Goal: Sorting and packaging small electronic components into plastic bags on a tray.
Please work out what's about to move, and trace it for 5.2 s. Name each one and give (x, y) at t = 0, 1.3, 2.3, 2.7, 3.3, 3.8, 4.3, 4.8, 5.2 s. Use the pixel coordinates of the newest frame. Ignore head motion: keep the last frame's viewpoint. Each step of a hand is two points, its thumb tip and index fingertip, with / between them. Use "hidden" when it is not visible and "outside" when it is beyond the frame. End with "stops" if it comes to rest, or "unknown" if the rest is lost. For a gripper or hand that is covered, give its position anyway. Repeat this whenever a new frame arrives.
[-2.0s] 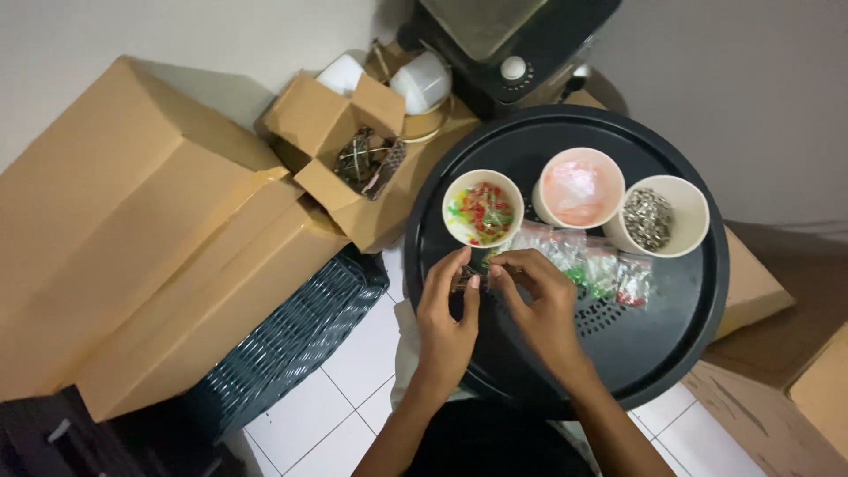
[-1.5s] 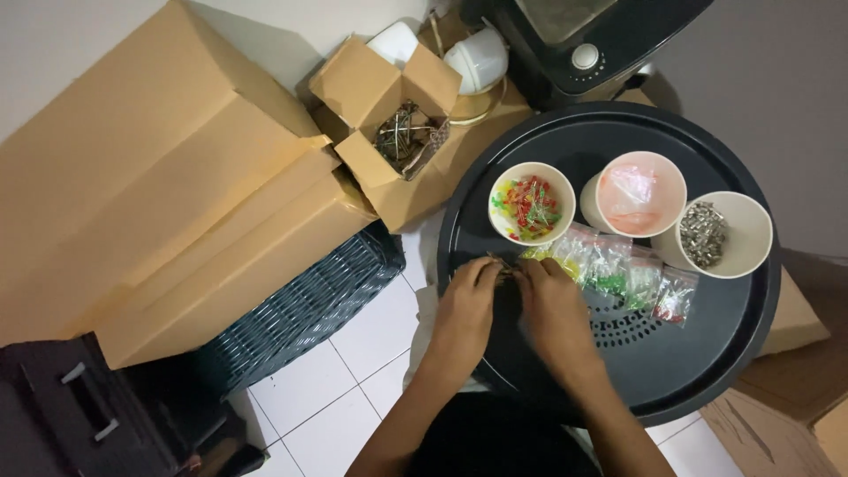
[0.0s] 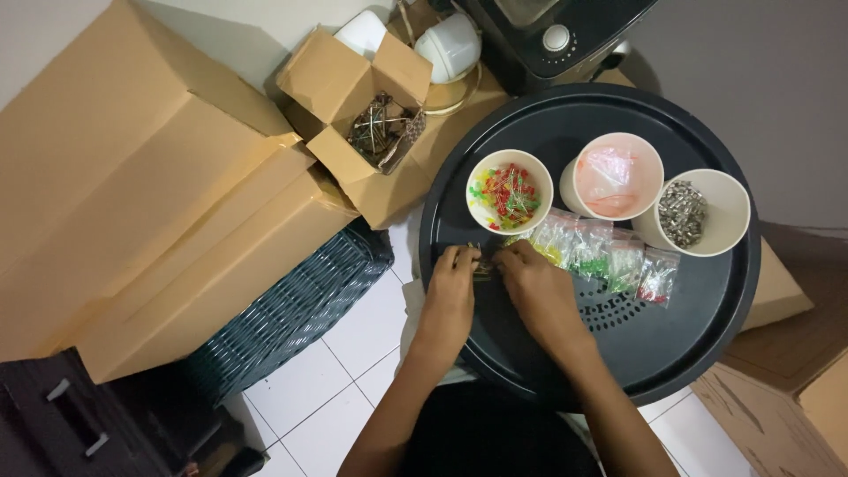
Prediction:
bunch of loose yellow LEDs: (482, 269) (485, 267) (486, 268) (489, 270) (487, 265) (497, 266) (493, 270) (485, 265) (542, 275)
left hand: (474, 266)/(480, 255) (477, 253)/(476, 239) (477, 259)/(483, 247) (482, 263)/(488, 261) (480, 273)/(485, 258) (494, 261)/(494, 264) (489, 265)/(489, 256) (480, 268)/(488, 254) (537, 278)/(547, 259)
right hand: (504, 265)/(499, 263) (503, 275)/(504, 267) (503, 268)/(502, 266) (498, 279)/(499, 272) (499, 275)/(501, 278) (500, 273)/(505, 265) (500, 272)/(494, 269) (488, 266)/(482, 274) (540, 278)/(535, 271)

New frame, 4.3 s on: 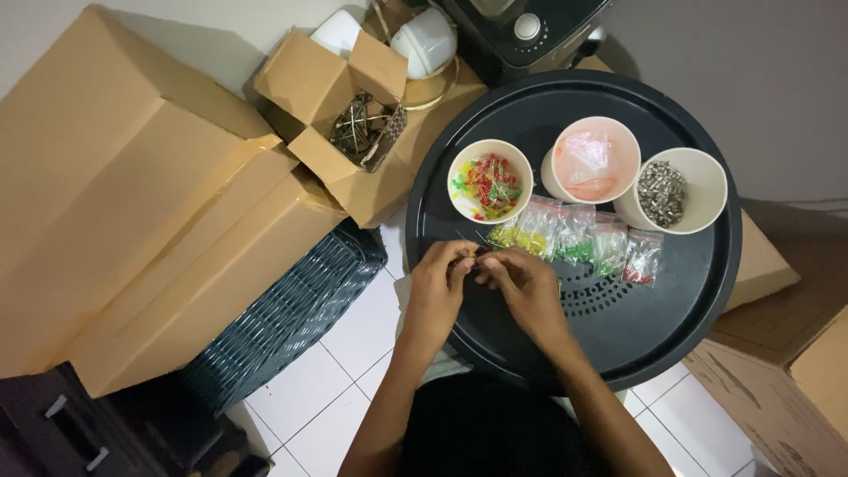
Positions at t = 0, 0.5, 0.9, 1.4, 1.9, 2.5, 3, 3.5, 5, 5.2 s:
bunch of loose yellow LEDs: (478, 260) (471, 255) (522, 262) (564, 271) (558, 282) (553, 288) stops
left hand: (473, 254)/(474, 247) (465, 258)/(473, 244) (522, 265)/(531, 246) (570, 274)/(578, 262) (563, 280)/(568, 272) (560, 290)/(568, 272) (577, 283)/(583, 263) (511, 251)/(512, 230) (463, 255)/(466, 245) (468, 251)/(467, 244)
right hand: (486, 262)/(480, 259) (474, 257)/(470, 265) (525, 265)/(521, 259) (574, 281)/(575, 267) (576, 288)/(573, 280) (575, 291)/(568, 276) (587, 285)/(589, 267) (541, 255)/(543, 239) (472, 260)/(469, 252) (470, 261)/(469, 251)

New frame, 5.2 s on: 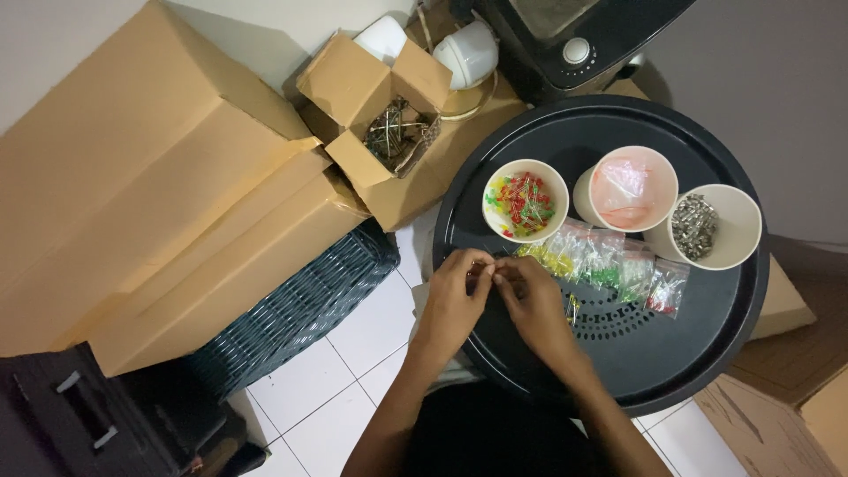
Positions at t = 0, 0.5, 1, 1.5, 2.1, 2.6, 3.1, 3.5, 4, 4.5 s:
left hand: (494, 267)/(493, 261) (476, 265)/(484, 255) (517, 274)/(525, 259) (625, 299)/(637, 284) (599, 306)/(609, 295) (590, 304)/(599, 294) (587, 284)/(595, 266) (500, 255)/(499, 238) (469, 267)/(472, 249) (478, 287)/(479, 256)
right hand: (494, 277)/(493, 267) (506, 276)/(503, 263) (513, 279)/(517, 268) (619, 301)/(626, 292) (600, 310)/(596, 298) (602, 311)/(593, 299) (604, 287)/(607, 275) (526, 256)/(526, 244) (490, 260)/(481, 254) (499, 272)/(494, 263)

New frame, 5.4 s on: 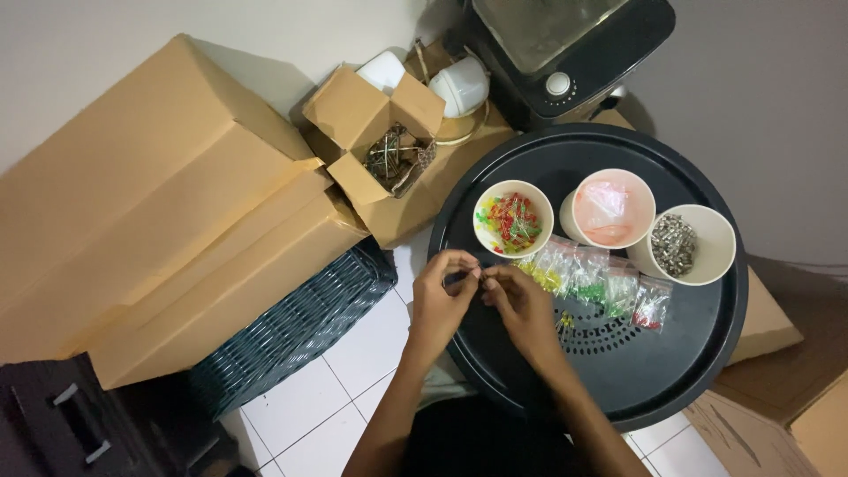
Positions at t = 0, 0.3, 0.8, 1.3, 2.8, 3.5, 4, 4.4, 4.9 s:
left hand: (477, 271)/(473, 262) (484, 279)/(478, 268) (485, 279)/(486, 271) (520, 286)/(521, 284) (568, 315)/(565, 317) (584, 297)/(578, 285) (491, 272)/(485, 257) (465, 273)/(461, 256) (470, 289)/(474, 257)
right hand: (487, 281)/(482, 271) (490, 281)/(488, 271) (483, 288)/(484, 276) (526, 299)/(526, 283) (589, 327)/(580, 315) (593, 302)/(596, 286) (513, 273)/(511, 267) (487, 275)/(484, 272) (485, 280)/(481, 272)

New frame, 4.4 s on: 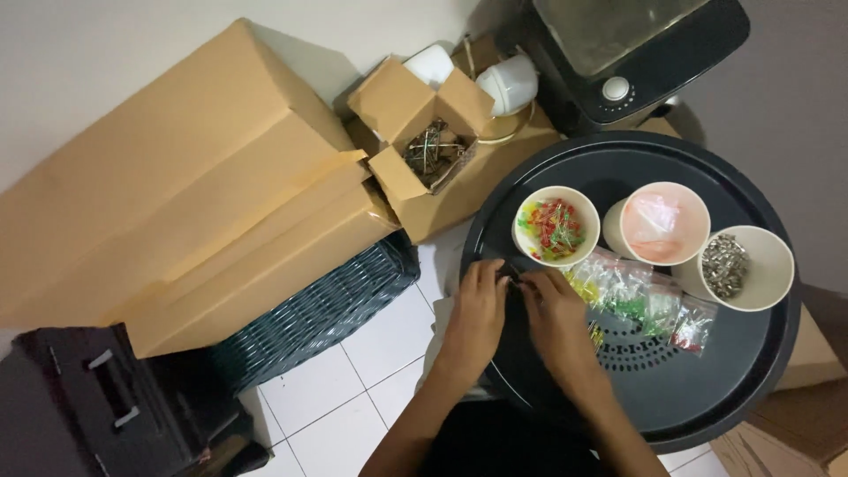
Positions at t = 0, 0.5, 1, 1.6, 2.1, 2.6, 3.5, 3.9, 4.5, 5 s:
bunch of loose yellow LEDs: (596, 337) (596, 337) (596, 337) (596, 337) (596, 337) (596, 337) (592, 340) (591, 341) (581, 331) (578, 334)
left hand: (504, 278)/(501, 260) (506, 294)/(512, 262) (507, 288)/(509, 274) (509, 303)/(511, 282) (515, 283)/(520, 281) (516, 291)/(516, 288) (588, 315)/(590, 291) (617, 337)/(622, 310) (601, 353)/(605, 324) (602, 354)/(602, 324)
right hand: (526, 282)/(523, 279) (520, 286)/(516, 277) (524, 286)/(514, 274) (523, 294)/(528, 292) (526, 293)/(524, 284) (532, 299)/(528, 290) (589, 326)/(590, 313) (624, 341)/(624, 335) (608, 362)/(612, 349) (621, 358)/(622, 341)

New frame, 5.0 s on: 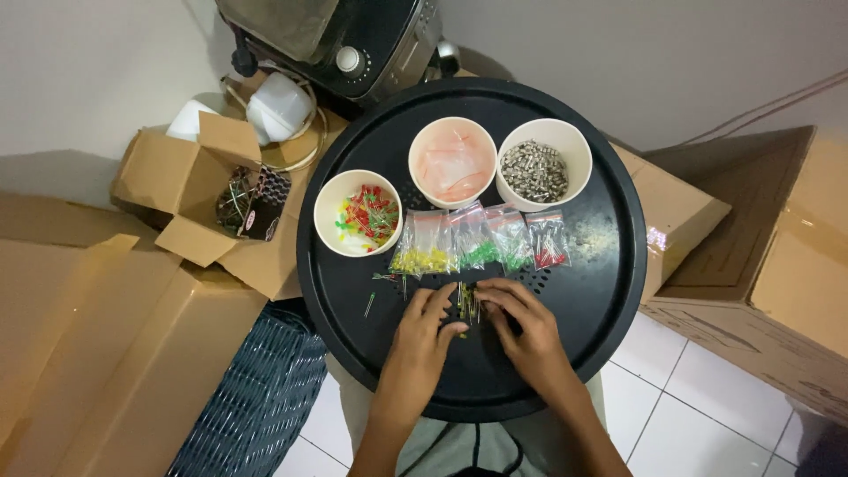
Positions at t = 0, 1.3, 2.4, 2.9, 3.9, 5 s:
small clear zip bag: hidden hidden (456, 145) (466, 155) (497, 241) (474, 272)
left hand: (462, 316)/(458, 285) (434, 305)/(463, 302) (442, 173)/(443, 146) (448, 184)/(458, 179) (483, 248)/(486, 242) (477, 283)/(470, 244)
right hand: (488, 310)/(475, 293) (490, 307)/(479, 297) (487, 140)/(477, 127) (481, 148)/(468, 140) (517, 242)/(510, 233) (474, 276)/(484, 253)

